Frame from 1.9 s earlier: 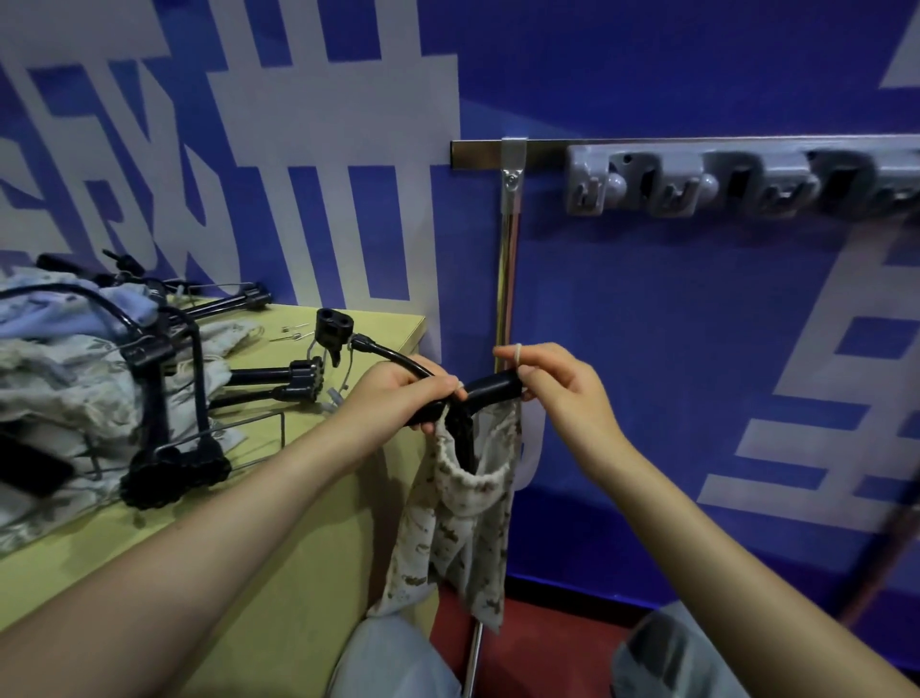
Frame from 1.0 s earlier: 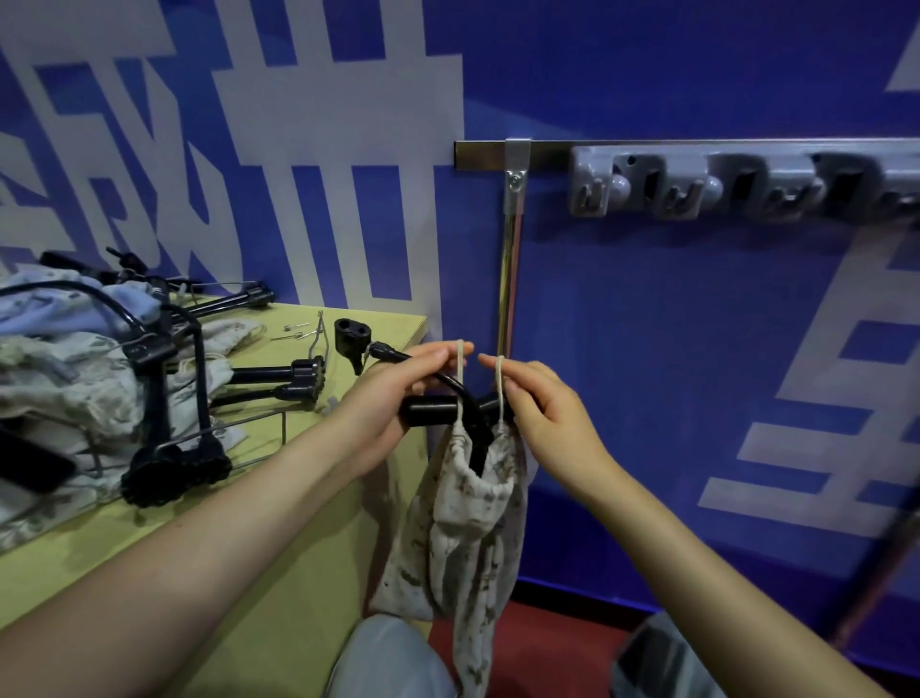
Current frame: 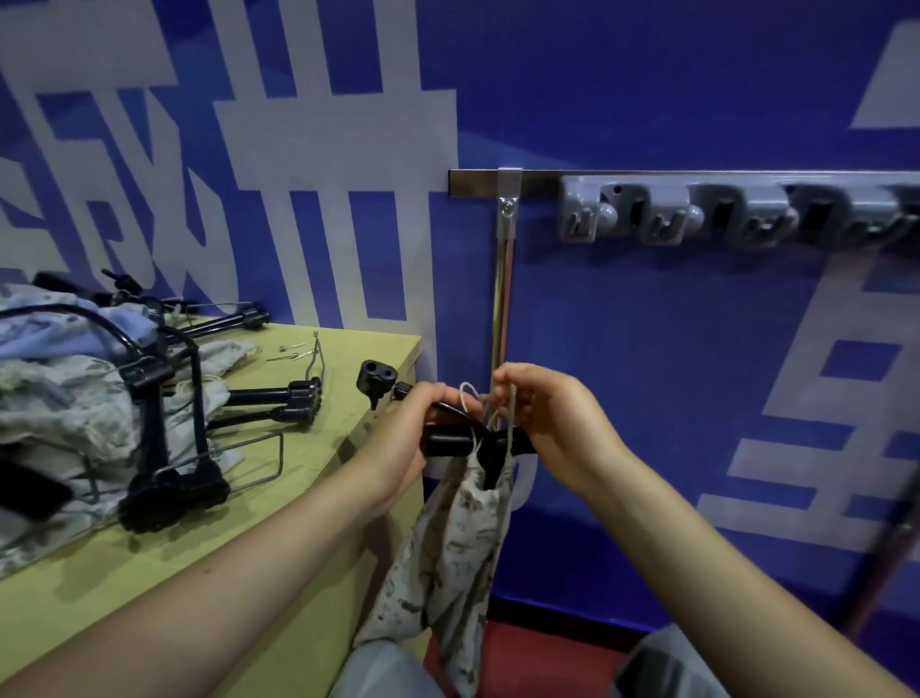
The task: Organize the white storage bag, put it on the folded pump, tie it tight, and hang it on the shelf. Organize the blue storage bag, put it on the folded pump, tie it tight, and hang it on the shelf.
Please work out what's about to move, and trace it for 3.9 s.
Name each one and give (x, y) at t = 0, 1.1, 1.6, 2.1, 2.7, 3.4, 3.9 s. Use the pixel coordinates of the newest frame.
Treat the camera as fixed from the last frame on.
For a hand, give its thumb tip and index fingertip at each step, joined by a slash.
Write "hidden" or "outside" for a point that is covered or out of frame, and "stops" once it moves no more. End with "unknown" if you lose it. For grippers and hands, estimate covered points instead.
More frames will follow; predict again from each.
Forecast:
white patterned drawstring bag: (453, 561) (468, 579) (500, 534) (482, 550) (582, 367) (549, 421) (574, 377)
black hand pump: (489, 446) (495, 485) (484, 460) (491, 449) (588, 249) (586, 306) (586, 306)
left hand: (448, 388)/(482, 407) (477, 387)/(487, 412) (480, 388)/(482, 409) (476, 378)/(488, 391) (556, 193)/(569, 208) (530, 258)/(539, 266) (287, 269)/(319, 298)
right hand: (501, 374)/(489, 383) (488, 434)/(480, 446) (496, 386)/(497, 396) (472, 364)/(471, 377) (584, 183)/(594, 202) (616, 249)/(598, 253) (391, 301)/(365, 311)

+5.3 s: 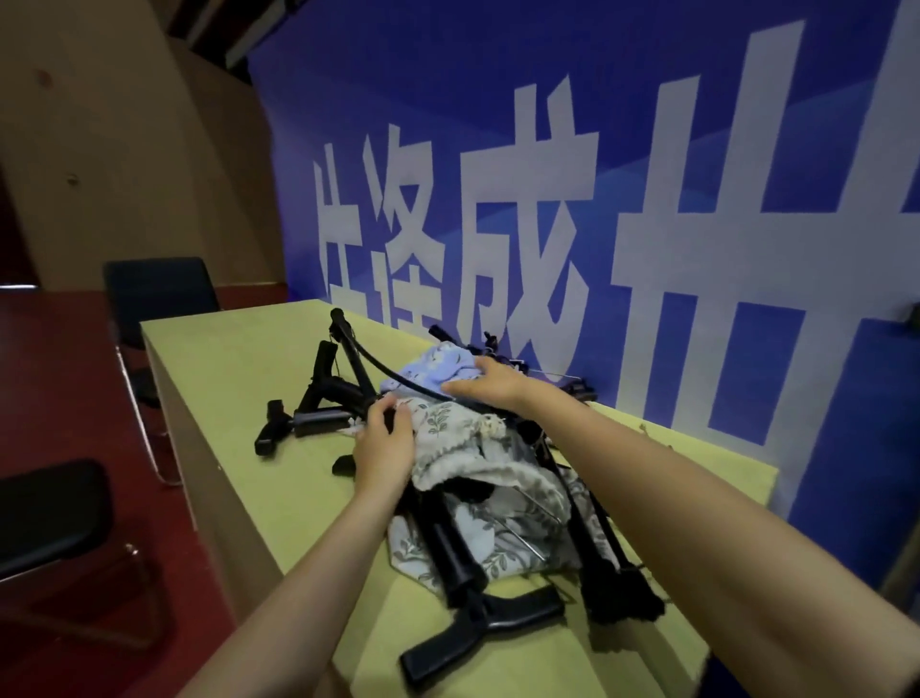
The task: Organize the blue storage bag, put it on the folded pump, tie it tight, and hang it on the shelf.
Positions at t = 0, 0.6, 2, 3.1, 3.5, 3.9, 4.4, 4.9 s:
blue floral drawstring bag: (436, 370) (509, 231) outside outside outside outside outside outside
left hand: (399, 401)/(397, 396) (386, 404)/(373, 400) (883, 553)/(906, 596) (829, 558)/(879, 578) (870, 558)/(885, 610) (870, 575)/(903, 614) outside (919, 631)/outside
right hand: (440, 382)/(470, 358) (581, 189)/(560, 200) outside outside outside (901, 683)/outside outside outside/(911, 648)

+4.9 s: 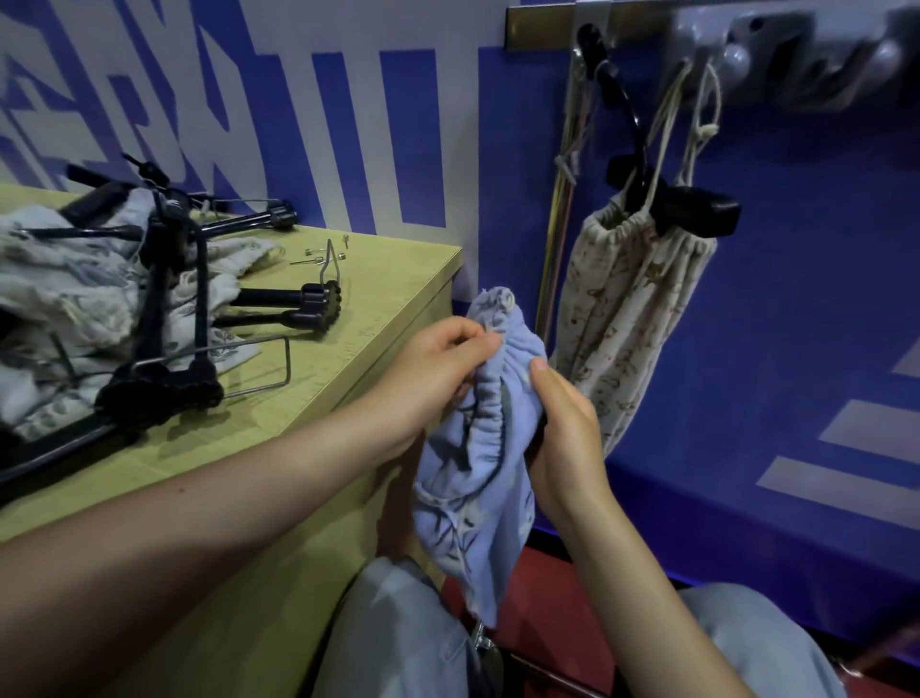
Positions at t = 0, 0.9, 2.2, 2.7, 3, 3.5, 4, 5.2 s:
blue floral drawstring bag: (482, 446) (479, 443) (470, 430) (500, 411) (431, 349) (323, 344) (294, 308) (353, 378)
small metal inflation needle: hidden hidden hidden hidden hidden hidden (346, 236) (478, 221)
left hand: (495, 338)/(492, 352) (483, 321)/(515, 340) (462, 299)/(484, 320) (451, 291)/(472, 283) (372, 241)/(385, 226) (252, 216)/(265, 221) (251, 210)/(322, 222) (395, 242)/(427, 247)
right hand: (529, 362)/(494, 355) (510, 415)/(535, 389) (473, 415)/(480, 376) (509, 398)/(518, 390) (468, 397)/(474, 419) (387, 248)/(383, 258) (338, 224)/(365, 243) (475, 243)/(458, 263)

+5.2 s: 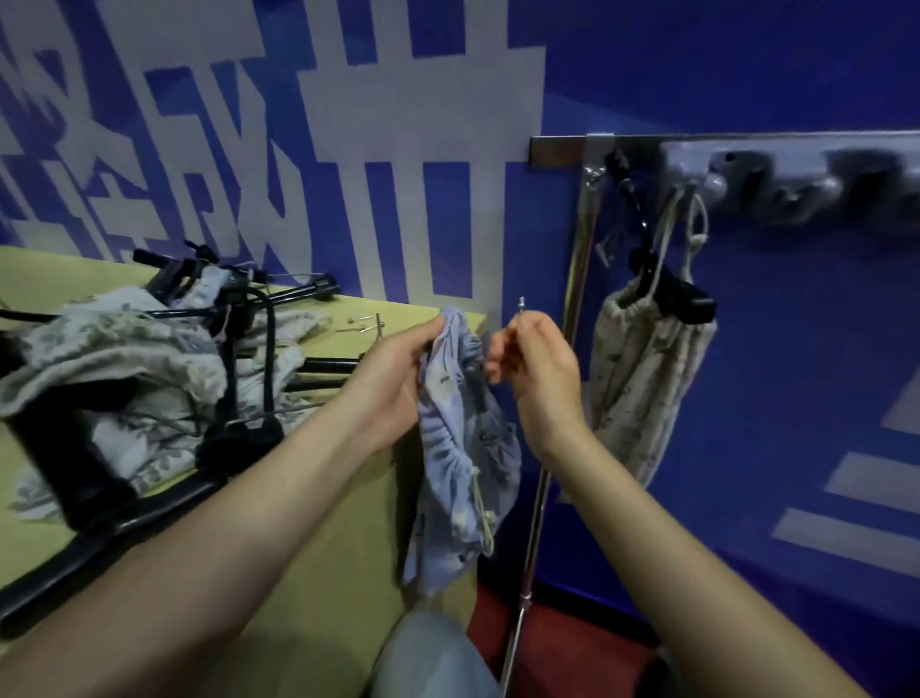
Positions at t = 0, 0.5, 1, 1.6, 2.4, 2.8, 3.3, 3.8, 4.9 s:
blue floral drawstring bag: (460, 446) (497, 444) (508, 447) (458, 348) (411, 328) stops
black hand pump with hose: (57, 446) (57, 446) (57, 446) (57, 446) (57, 446) (57, 446) (49, 403) outside (440, 256)
small metal inflation needle: (520, 308) (523, 445) hidden hidden hidden hidden hidden hidden hidden
left hand: (451, 325)/(477, 328) (463, 346)/(503, 346) (459, 335)/(496, 332) (319, 254)/(325, 243) (214, 224)/(230, 201) outside outside/(8, 381) outside (433, 141)/(445, 182)
right hand: (516, 325)/(505, 342) (530, 448)/(526, 465) (535, 476)/(550, 502) (506, 271)/(491, 299) (308, 270)/(298, 257) (47, 380)/(40, 409) (66, 506)/(116, 482) outside/(13, 286) (559, 410)/(531, 440)

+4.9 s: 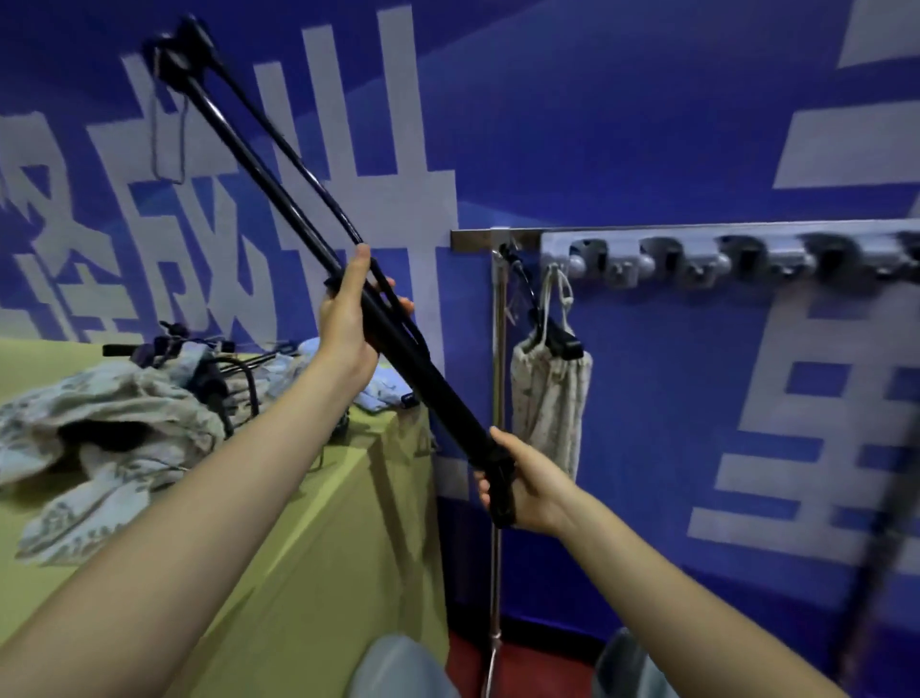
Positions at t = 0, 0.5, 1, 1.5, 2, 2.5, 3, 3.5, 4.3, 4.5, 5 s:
black hand pump with hose: (381, 324) (405, 429) (422, 445) (429, 452) (417, 468) (444, 467) (459, 453) (455, 484) (415, 467) (414, 467) (415, 459)
left hand: (369, 249)/(380, 274) (317, 314)/(361, 334) (394, 374)/(428, 401) (387, 363)/(403, 365) (336, 347)/(384, 362) (400, 376)/(422, 388) (502, 448)/(498, 461) (480, 447)/(482, 451) (426, 404)/(419, 419) (415, 403)/(409, 414) (414, 398)/(413, 407)
right hand: (482, 434)/(464, 461) (532, 525)/(519, 536) (524, 534)/(498, 545) (526, 541)/(508, 549) (508, 558)/(488, 571) (511, 534)/(497, 543) (478, 550)/(479, 597) (477, 574)/(473, 596) (493, 553)/(487, 587) (493, 553)/(487, 589) (482, 550)/(483, 602)

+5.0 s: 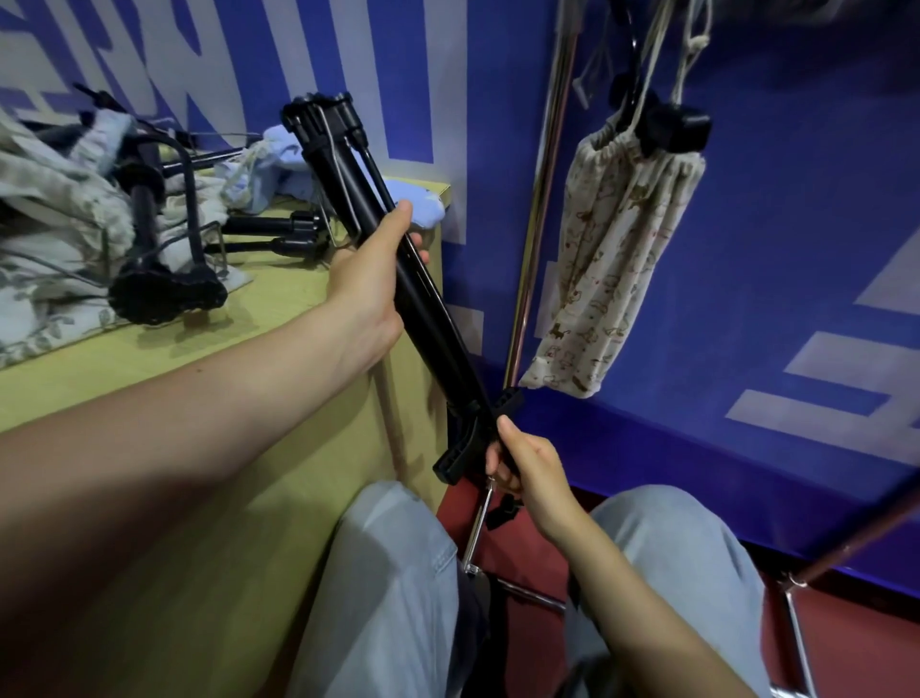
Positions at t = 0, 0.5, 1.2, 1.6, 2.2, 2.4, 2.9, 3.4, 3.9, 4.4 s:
blue floral drawstring bag: (285, 170) (285, 170) (285, 170) (285, 170) (285, 170) (285, 170) (285, 170) (285, 170) (340, 171) (343, 159)
black hand pump with hose: (414, 295) (429, 304) (438, 309) (446, 311) (492, 338) (495, 332) (445, 293) (438, 324) (490, 283) (530, 259)
left hand: (416, 207)/(414, 221) (432, 218)/(433, 235) (439, 229)/(438, 251) (444, 227)/(455, 248) (515, 277)/(504, 279) (529, 264)/(511, 260) (342, 134)/(411, 154) (431, 173)/(442, 184) (286, 105)/(296, 136) (250, 61)/(256, 65)
right hand: (493, 413)/(487, 468) (507, 424)/(463, 447) (512, 424)/(522, 459) (536, 411)/(531, 447) (502, 400)/(500, 382) (500, 390)/(489, 379) (454, 345)/(440, 357) (416, 239)/(409, 292) (463, 201)/(463, 244) (502, 183)/(500, 227)

